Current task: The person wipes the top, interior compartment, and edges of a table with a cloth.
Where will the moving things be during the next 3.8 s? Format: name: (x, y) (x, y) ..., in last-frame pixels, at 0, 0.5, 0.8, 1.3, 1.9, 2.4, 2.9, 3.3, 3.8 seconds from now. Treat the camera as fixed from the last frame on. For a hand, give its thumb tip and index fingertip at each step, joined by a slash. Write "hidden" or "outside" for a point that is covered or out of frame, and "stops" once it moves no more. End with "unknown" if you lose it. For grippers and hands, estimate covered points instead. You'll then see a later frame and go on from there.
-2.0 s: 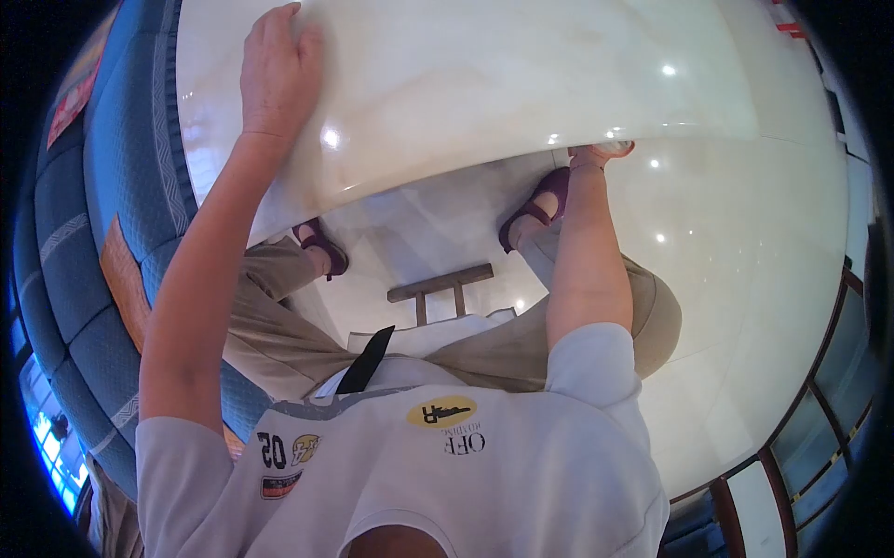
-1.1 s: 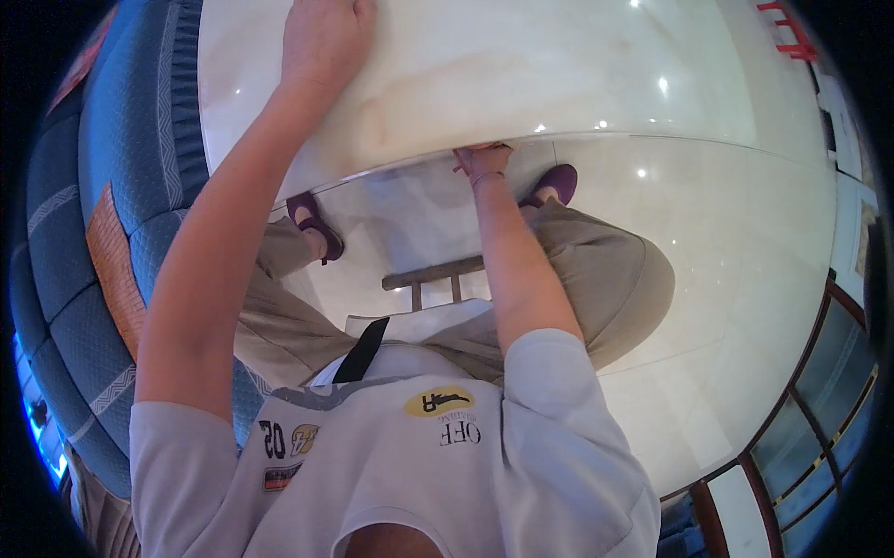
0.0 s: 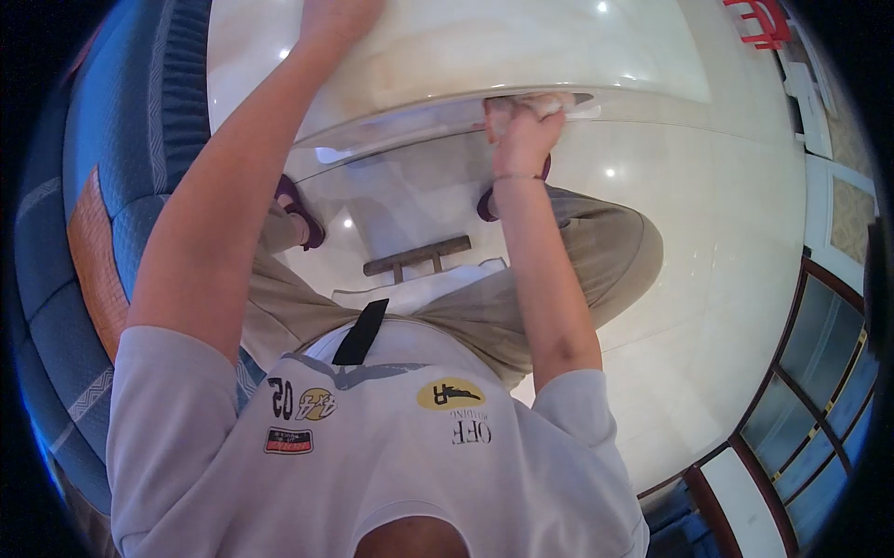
white and pink cloth: (538, 109) (681, 96) (676, 101) (363, 137) (522, 107) (323, 148) (458, 117) (317, 157) (304, 173)
right hand: (529, 100)/(547, 88) (688, 88)/(687, 87) (687, 89)/(687, 82) (367, 124)/(397, 111) (539, 86)/(537, 79) (303, 153)/(326, 136) (468, 100)/(487, 93) (323, 143)/(344, 125) (333, 132)/(339, 128)

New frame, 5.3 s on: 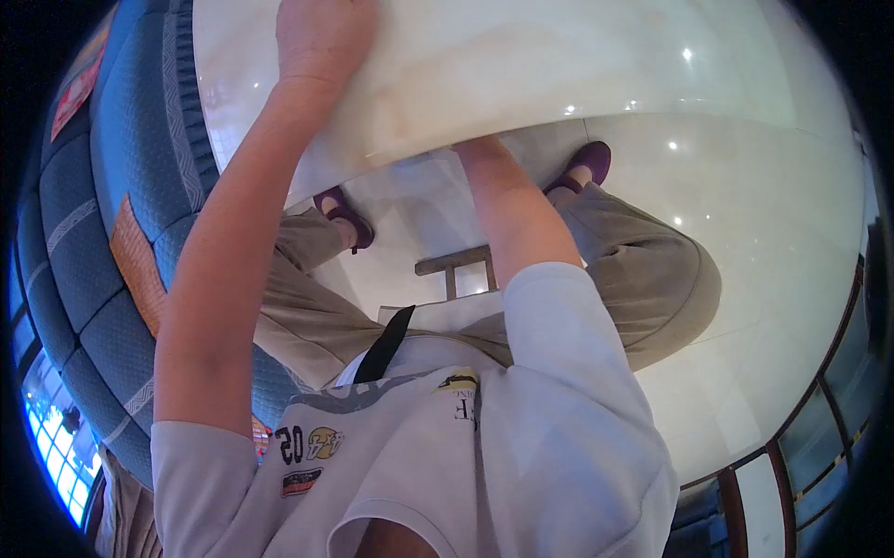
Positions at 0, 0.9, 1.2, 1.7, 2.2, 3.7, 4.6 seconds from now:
white and pink cloth: hidden hidden (542, 133) hidden hidden hidden (428, 169)
right hand: (433, 107)/(445, 84) (553, 99)/(581, 87) (494, 111)/(518, 103) (375, 149)/(390, 134) (373, 138)/(387, 123) (404, 162)/(415, 149) (444, 130)/(441, 133)

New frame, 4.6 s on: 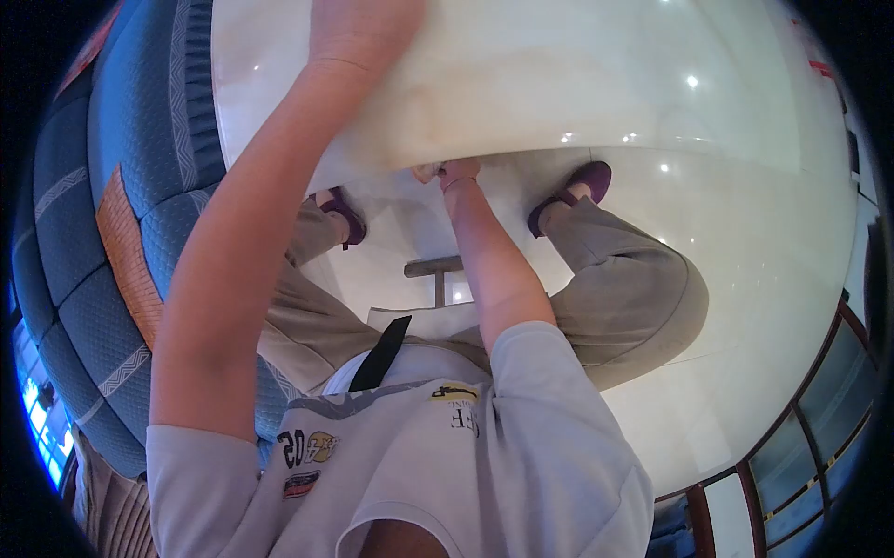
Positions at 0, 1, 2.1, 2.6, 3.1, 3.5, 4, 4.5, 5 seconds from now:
white and pink cloth: (430, 172) hidden hidden hidden (395, 168) (478, 146) (655, 133) (703, 164) (382, 144)
left hand: outside outside outside outside outside outside outside outside (255, 3)/outside
right hand: (452, 133)/(447, 137) (534, 106)/(563, 92) (572, 106)/(588, 99) (444, 132)/(451, 116) (400, 147)/(398, 133) (508, 140)/(503, 121) (672, 119)/(668, 99) (720, 165)/(718, 150) (345, 206)/(337, 168)

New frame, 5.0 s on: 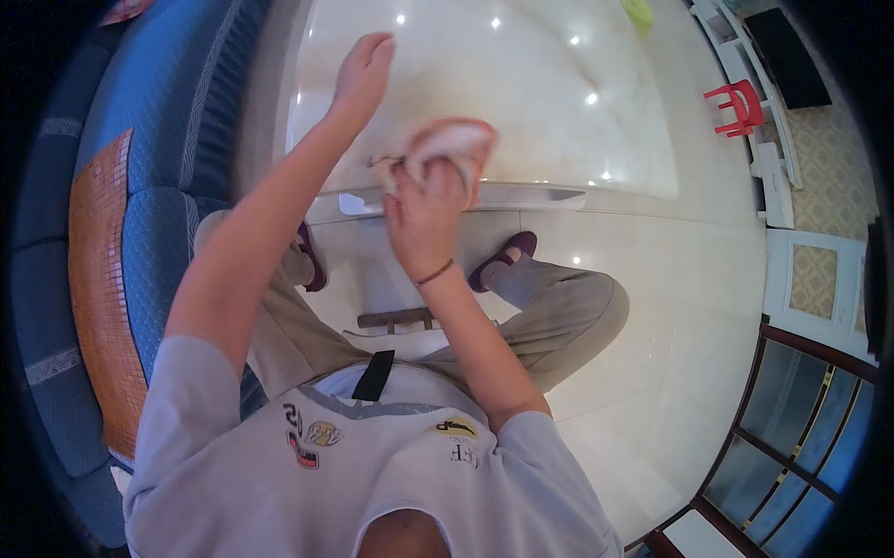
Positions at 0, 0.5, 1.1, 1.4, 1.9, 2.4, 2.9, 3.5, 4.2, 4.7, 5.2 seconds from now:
white and pink cloth: (444, 156) (472, 48) (663, 156) (672, 172) (674, 176) (661, 205) (611, 210) (635, 241) hidden hidden hidden
small wooden folding stool: (407, 326) (407, 326) (407, 326) (407, 326) (407, 326) (407, 326) (407, 326) (407, 326) (407, 326) (434, 325) (460, 327)
left hand: (389, 45)/(390, 39) (370, 89)/(363, 70) (381, 104)/(370, 84) (390, 104)/(376, 83) (493, 84)/(490, 55) (630, 128)/(639, 103) (594, 139)/(600, 116) (592, 128)/(599, 108) (590, 131)/(597, 111) (639, 99)/(644, 80) (659, 108)/(650, 103)
right hand: (401, 193)/(412, 163) (436, 57)/(439, 35) (646, 148)/(655, 129) (657, 167)/(663, 149) (658, 168)/(671, 151) (640, 196)/(655, 190) (595, 200)/(593, 195) (640, 233)/(636, 230) (471, 382)/(462, 393) (483, 403)/(471, 411) (501, 419)/(489, 430)

